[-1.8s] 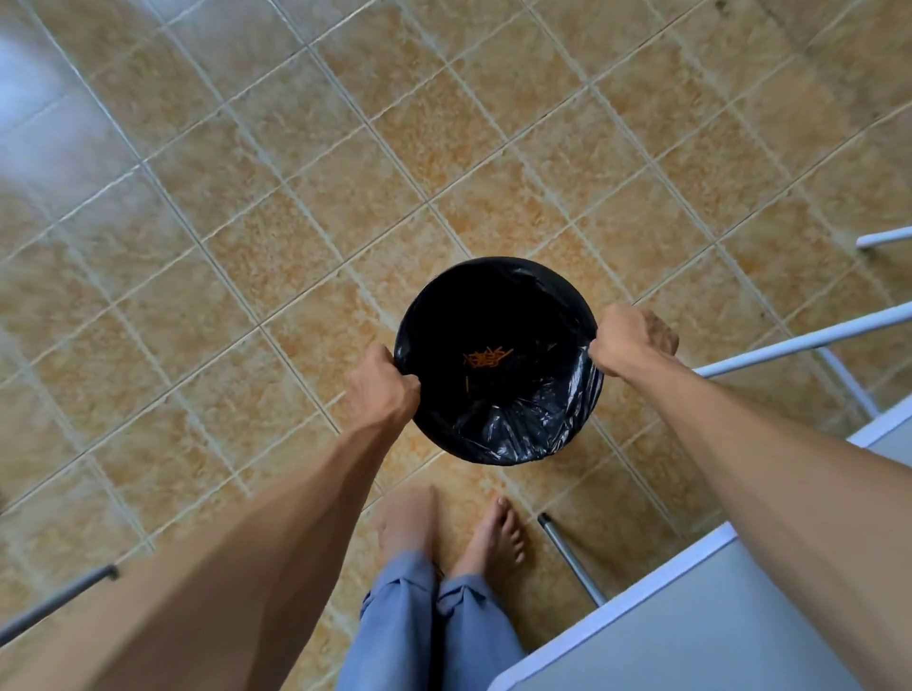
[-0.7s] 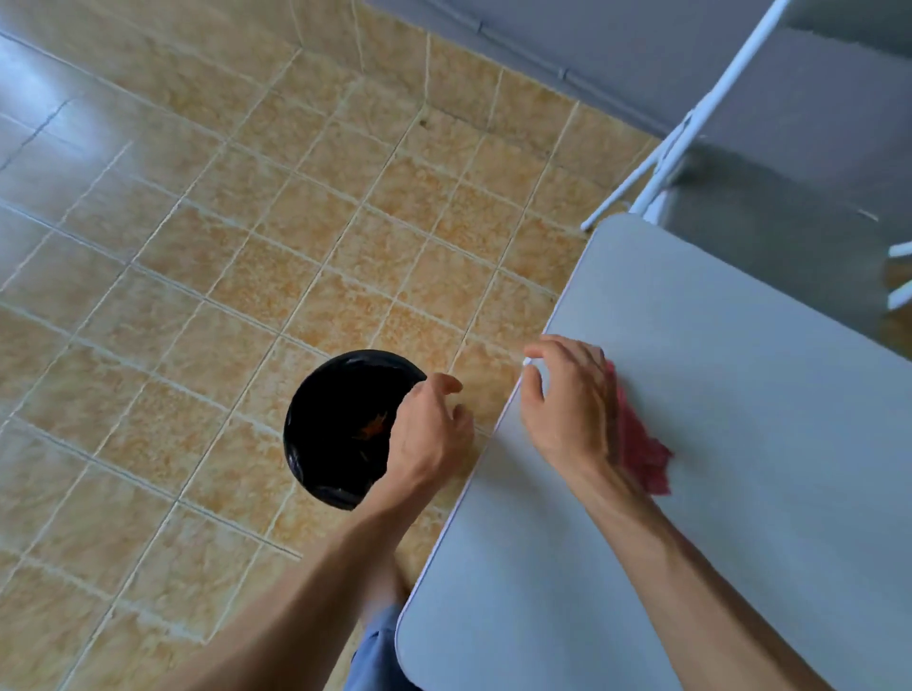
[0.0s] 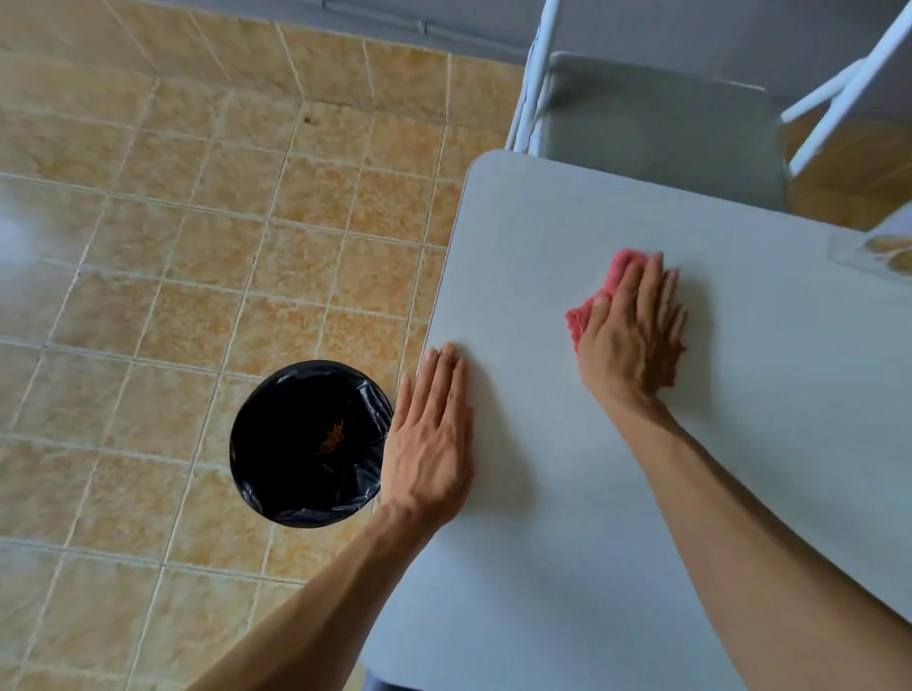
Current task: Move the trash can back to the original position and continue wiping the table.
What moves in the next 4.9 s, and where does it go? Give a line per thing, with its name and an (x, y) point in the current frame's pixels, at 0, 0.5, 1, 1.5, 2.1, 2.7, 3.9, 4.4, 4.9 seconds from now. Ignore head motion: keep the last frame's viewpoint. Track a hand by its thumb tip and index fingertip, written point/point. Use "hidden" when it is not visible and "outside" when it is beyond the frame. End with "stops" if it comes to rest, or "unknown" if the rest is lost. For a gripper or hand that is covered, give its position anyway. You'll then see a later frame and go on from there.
pink cleaning cloth: (618, 316) (600, 295) (592, 252) (555, 260) (702, 263) (773, 266) (851, 433) (720, 392) (691, 303)
left hand: (458, 409)/(450, 360) (457, 414)/(449, 356) (501, 356)/(473, 317) (499, 358)/(473, 317) (581, 301)/(563, 264) (626, 311)/(611, 268) (629, 408)/(630, 358) (572, 416)/(551, 371) (515, 416)/(484, 374)
right hand: (606, 301)/(636, 270) (578, 286)/(588, 252) (572, 227)/(575, 187) (528, 273)/(518, 227) (673, 279)/(699, 219) (755, 239)/(785, 215) (851, 420)/(877, 384) (688, 384)/(702, 344) (661, 287)/(689, 257)

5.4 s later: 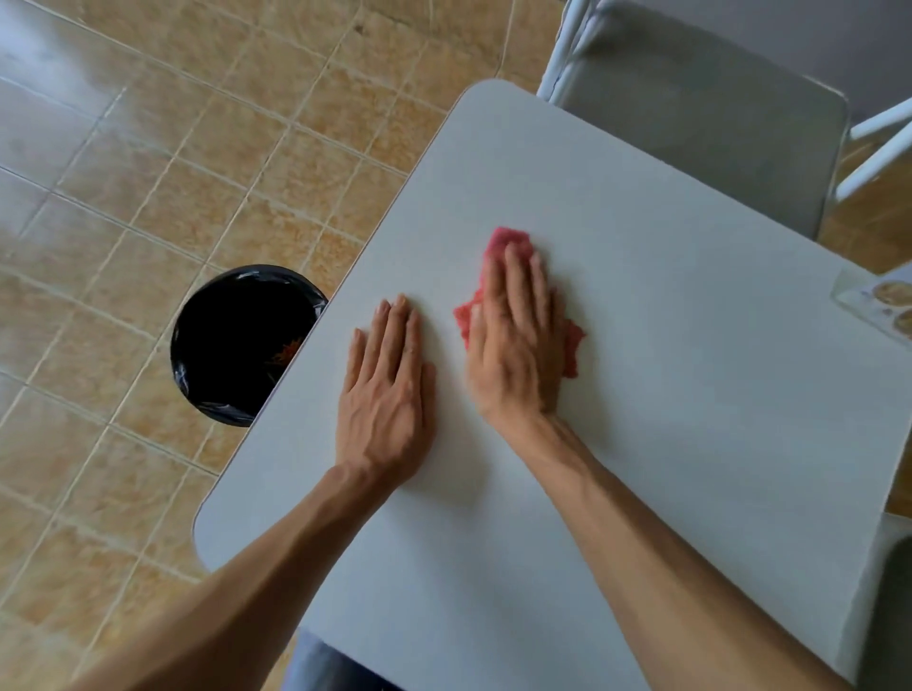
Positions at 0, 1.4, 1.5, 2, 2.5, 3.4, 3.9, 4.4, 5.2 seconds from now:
pink cleaning cloth: (516, 308) (372, 435) (417, 447) (526, 490) (714, 563) (654, 576) outside outside outside
left hand: (423, 361)/(403, 310) (317, 483)/(299, 428) (315, 481)/(297, 425) (326, 492)/(312, 431) (494, 524)/(472, 455) (551, 552)/(541, 482) (581, 568)/(577, 500) (578, 567)/(575, 500) (583, 575)/(579, 503)
right hand: (483, 304)/(503, 254) (332, 450)/(334, 391) (382, 459)/(397, 395) (486, 476)/(534, 432) (699, 538)/(754, 517) (622, 574)/(630, 520) outside outside/(645, 674) outside

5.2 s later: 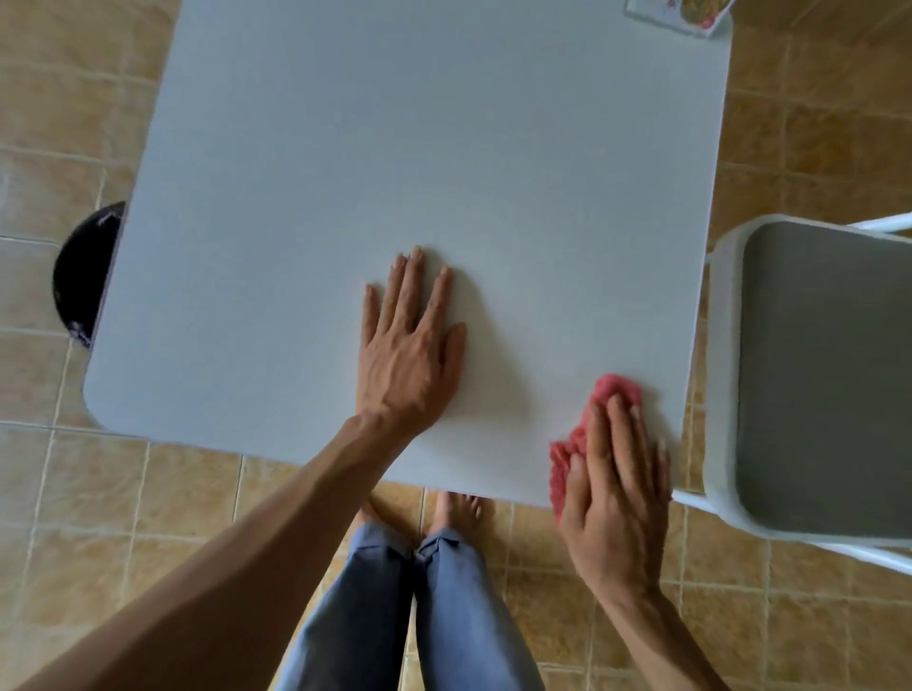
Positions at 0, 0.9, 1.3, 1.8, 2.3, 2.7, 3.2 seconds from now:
pink cleaning cloth: (603, 449) (446, 302) (314, 389) (243, 313) (442, 384) (638, 383) (630, 444)
left hand: (455, 323)/(438, 266) (227, 342)/(165, 303) (206, 345)/(167, 303) (170, 353)/(134, 318) (341, 335)/(320, 286) (518, 352)/(506, 296) (516, 353)/(505, 296)
right hand: (584, 453)/(603, 405) (412, 305)/(422, 254) (282, 415)/(268, 365) (196, 324)/(196, 279) (409, 384)/(419, 338) (618, 375)/(649, 341) (602, 435)/(635, 398)

